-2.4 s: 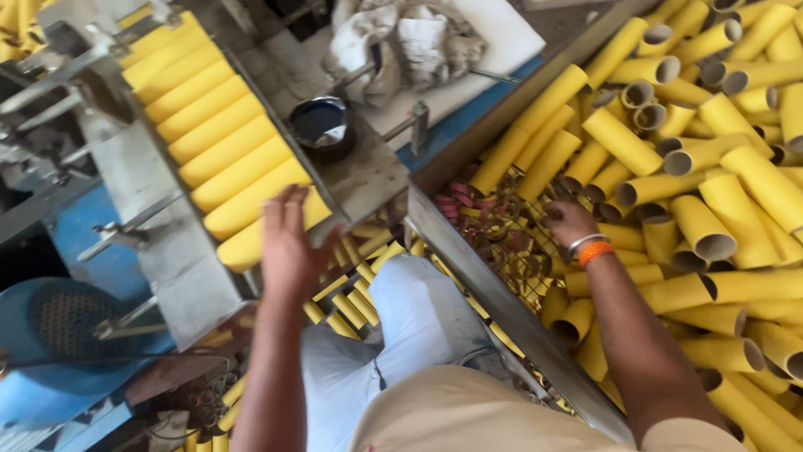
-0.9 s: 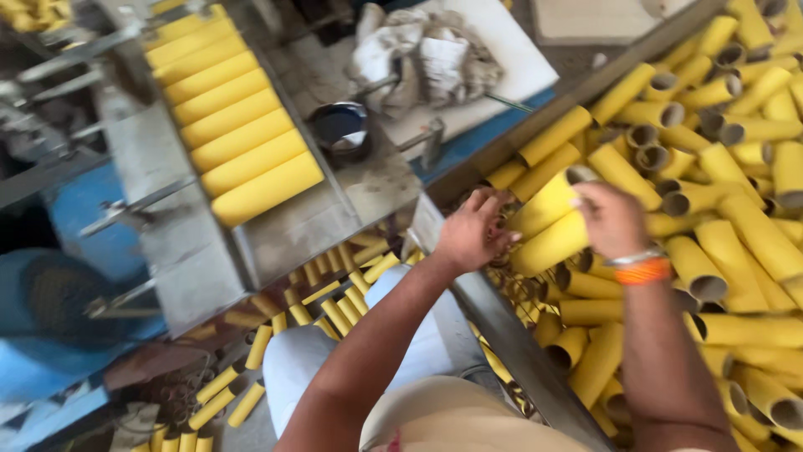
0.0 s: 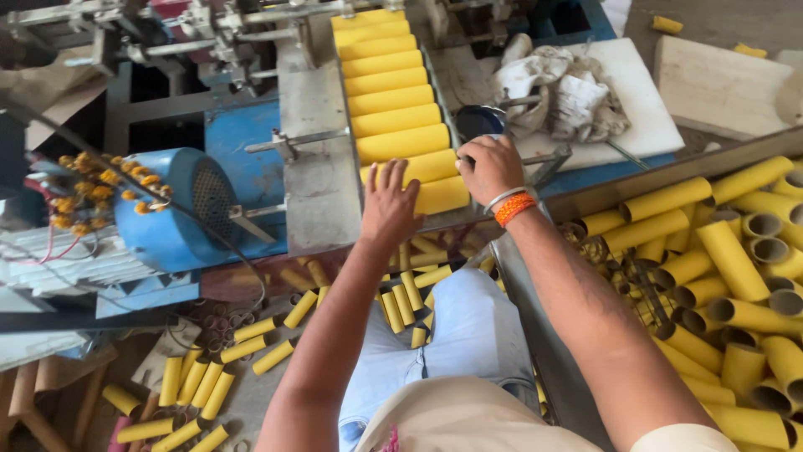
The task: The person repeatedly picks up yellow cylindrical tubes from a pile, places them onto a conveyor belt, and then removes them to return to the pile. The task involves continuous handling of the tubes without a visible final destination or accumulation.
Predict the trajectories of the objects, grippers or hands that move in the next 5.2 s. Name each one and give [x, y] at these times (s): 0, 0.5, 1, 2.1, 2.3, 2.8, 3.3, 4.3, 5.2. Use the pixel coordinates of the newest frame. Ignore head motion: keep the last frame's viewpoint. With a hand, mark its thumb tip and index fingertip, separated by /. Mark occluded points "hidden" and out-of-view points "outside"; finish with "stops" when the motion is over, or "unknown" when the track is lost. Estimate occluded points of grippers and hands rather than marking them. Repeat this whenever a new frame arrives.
pair of yellow tubes: [420, 182] [411, 99] stops
yellow cardboard tube: hidden hidden hidden hidden [556, 205] [428, 183] [413, 141] stops
yellow cardboard tube: hidden hidden hidden [662, 210] [635, 165] [547, 181] [446, 202] [415, 141] [415, 141]
yellow cardboard tube: hidden hidden hidden [672, 257] [645, 217] [555, 227] [520, 242] [416, 204] [414, 152]
left hand: [422, 218]/[414, 184] [537, 253]/[543, 223] [642, 316]/[634, 295] [637, 286]/[647, 226] [523, 236]/[524, 184] [419, 201]/[418, 167] [447, 230]/[439, 180] [421, 224]/[424, 182] [633, 311]/[638, 282]
right hand: [463, 161]/[465, 153] [606, 296]/[607, 287] [704, 324]/[709, 305] [742, 250]/[748, 235] [716, 191]/[716, 188] [621, 190]/[614, 186] [570, 211]/[568, 205] [581, 205]/[581, 199] [645, 342]/[656, 336]

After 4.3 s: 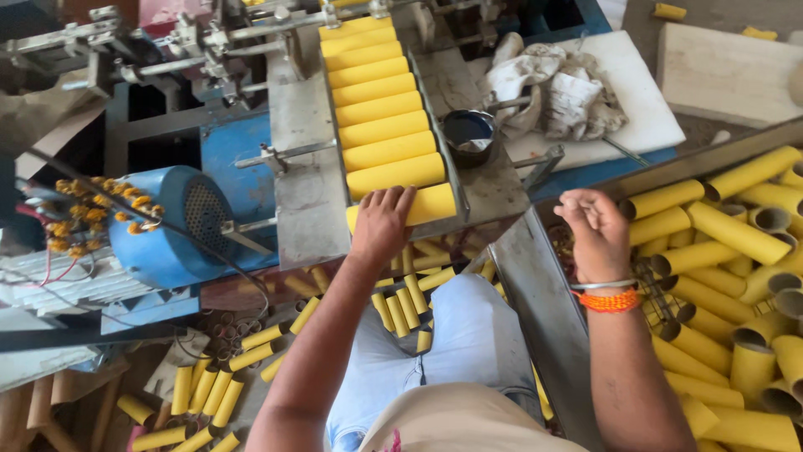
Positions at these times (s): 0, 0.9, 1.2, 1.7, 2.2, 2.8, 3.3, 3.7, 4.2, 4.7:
yellow cardboard tube: [404, 207] [399, 155] stops
yellow cardboard tube: hidden hidden hidden hidden [546, 162] [426, 146] [408, 171] [460, 141] stops
yellow cardboard tube: hidden hidden hidden [677, 317] [549, 199] [441, 169] [407, 202] [401, 204] [381, 200] [318, 253]
left hand: [410, 227]/[411, 184] [625, 308]/[630, 278] [624, 310]/[625, 281] [620, 304]/[629, 270] [521, 257]/[485, 193] [429, 195]/[404, 151] [400, 224]/[392, 180] [380, 226]/[364, 189] [353, 207]/[338, 177] [320, 290]/[309, 249]
right hand: [567, 203]/[567, 197] [644, 337]/[655, 331] [651, 347]/[662, 334] [723, 319]/[712, 303] [601, 181]/[597, 172] [470, 154]/[459, 141] [546, 189]/[543, 174] [665, 313]/[669, 303] [608, 304]/[611, 292] [617, 345]/[622, 333]

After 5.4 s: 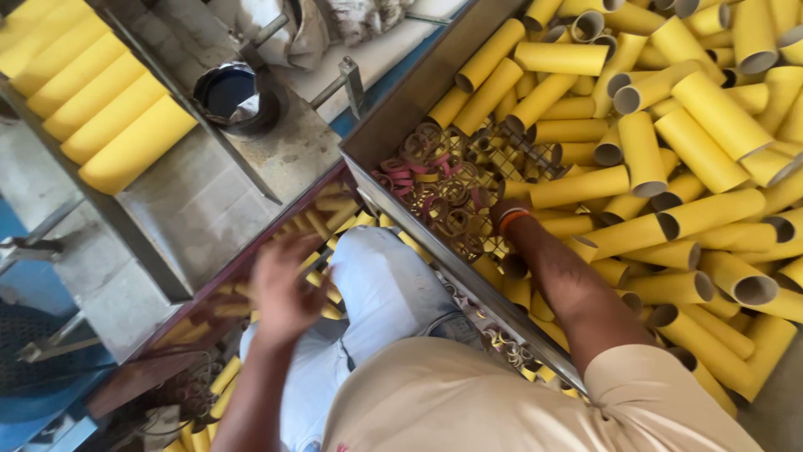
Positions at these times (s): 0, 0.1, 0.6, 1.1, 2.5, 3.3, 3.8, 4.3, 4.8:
pair of yellow tubes: [567, 201] [556, 194] [408, 92] [184, 168] [121, 133] stops
pair of yellow tubes: hidden hidden hidden hidden [488, 106] [230, 171] [180, 197] [121, 162] [121, 162]
pair of yellow tubes: hidden hidden hidden hidden hidden hidden hidden [552, 128] [572, 124]
left hand: [323, 272]/[306, 248] [371, 267]/[361, 237] [290, 285]/[215, 228] [207, 217]/[152, 191] [429, 161]/[410, 147] [225, 170]/[190, 127] [213, 237]/[155, 188] [446, 184]/[453, 155] [448, 199]/[429, 190]
right hand: [498, 230]/[499, 219] [497, 217]/[497, 210] [464, 79]/[455, 66] [253, 115]/[234, 100] [445, 134]/[445, 131] [286, 113]/[269, 103] [326, 131]/[317, 124] [486, 164]/[499, 144] [556, 107]/[556, 106]

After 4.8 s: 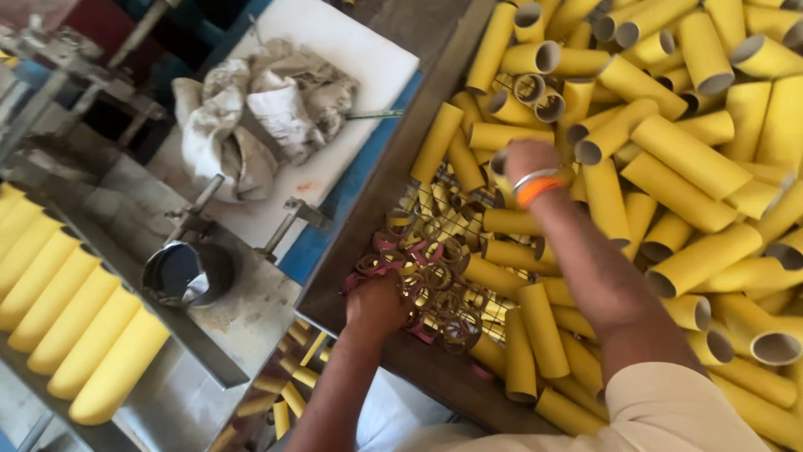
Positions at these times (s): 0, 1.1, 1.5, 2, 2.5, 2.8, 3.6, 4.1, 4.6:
pair of yellow tubes: [533, 169] [415, 199] [212, 277] [144, 366] [91, 350] stops
pair of yellow tubes: hidden hidden hidden hidden [525, 243] [528, 232] [384, 245] [145, 334] [154, 364]
left hand: [417, 293]/[396, 285] [359, 309]/[300, 259] [205, 361]/[141, 328] [221, 361]/[175, 346] [454, 340]/[452, 312] [444, 332]/[439, 303] [363, 369]/[300, 341] [183, 411]/[45, 389] [180, 415]/[113, 375]
right hand: [511, 161]/[511, 159] [465, 194]/[457, 178] [187, 291]/[161, 281] [317, 323]/[308, 312] [534, 262]/[544, 240] [504, 249]/[504, 245] [445, 225]/[432, 217] [138, 311]/[125, 307] [325, 282]/[313, 272]

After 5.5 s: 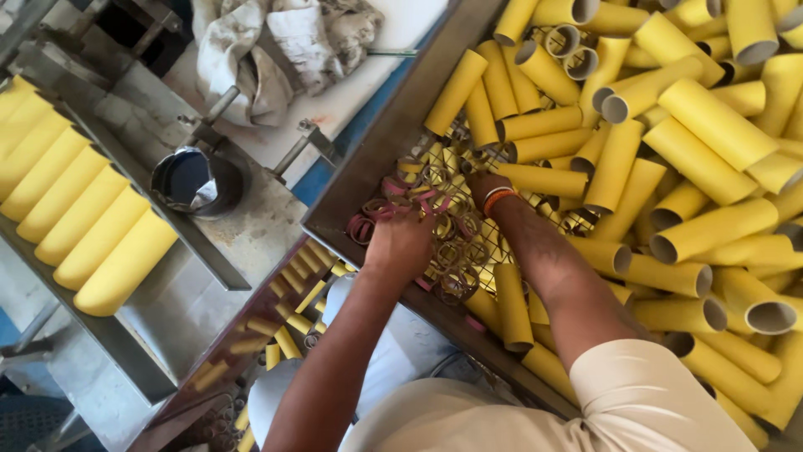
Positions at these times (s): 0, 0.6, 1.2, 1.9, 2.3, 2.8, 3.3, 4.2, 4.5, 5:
pair of yellow tubes: [540, 186] [513, 205] [125, 295] [102, 272] [102, 272] [102, 272] [102, 272] [102, 272] hidden hidden
pair of yellow tubes: hidden hidden hidden [500, 324] [520, 305] [483, 314] [83, 369] [112, 272] stops
left hand: [426, 239]/[427, 223] [429, 230]/[417, 201] [191, 297]/[123, 269] [432, 278]/[415, 233] [433, 264]/[420, 242] [418, 272]/[402, 231] [221, 332]/[119, 297] [358, 300]/[334, 256] [438, 282]/[425, 237] [430, 280]/[419, 245]
right hand: [484, 194]/[474, 178] [529, 163]/[524, 154] [152, 235]/[140, 226] [512, 231]/[507, 212] [509, 254]/[495, 230] [498, 244]/[487, 230] [182, 233]/[151, 210] [517, 260]/[512, 240] [533, 273]/[525, 262] [510, 280]/[512, 277]

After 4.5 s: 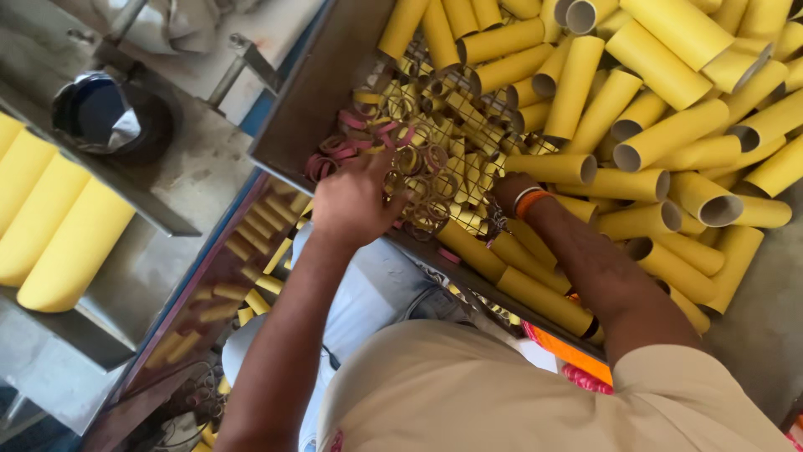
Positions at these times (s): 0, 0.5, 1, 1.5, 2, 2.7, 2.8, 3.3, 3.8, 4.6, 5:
pair of yellow tubes: hidden hidden [441, 154] [66, 234] [100, 251] [22, 238] stops
pair of yellow tubes: hidden hidden hidden hidden hidden [410, 157] [410, 166] [340, 171] [54, 283] [56, 270] [56, 270]
left hand: [410, 196]/[393, 149] [401, 195]/[388, 158] [284, 257]/[253, 225] [137, 265]/[41, 237] [161, 274]/[94, 250] [379, 210]/[366, 202] [380, 208]/[368, 201] [328, 219]/[286, 164] [163, 252]/[80, 229] [312, 223]/[281, 187] [373, 219]/[365, 198]
right hand: [502, 203]/[494, 195] [480, 216]/[482, 213] [472, 108]/[459, 92] [86, 165]/[56, 152] [353, 102]/[351, 89] [417, 169]/[408, 160] [404, 159]/[394, 152] [378, 102]/[360, 89] [115, 174]/[89, 157] [405, 175]/[399, 149] [397, 164]/[400, 133]

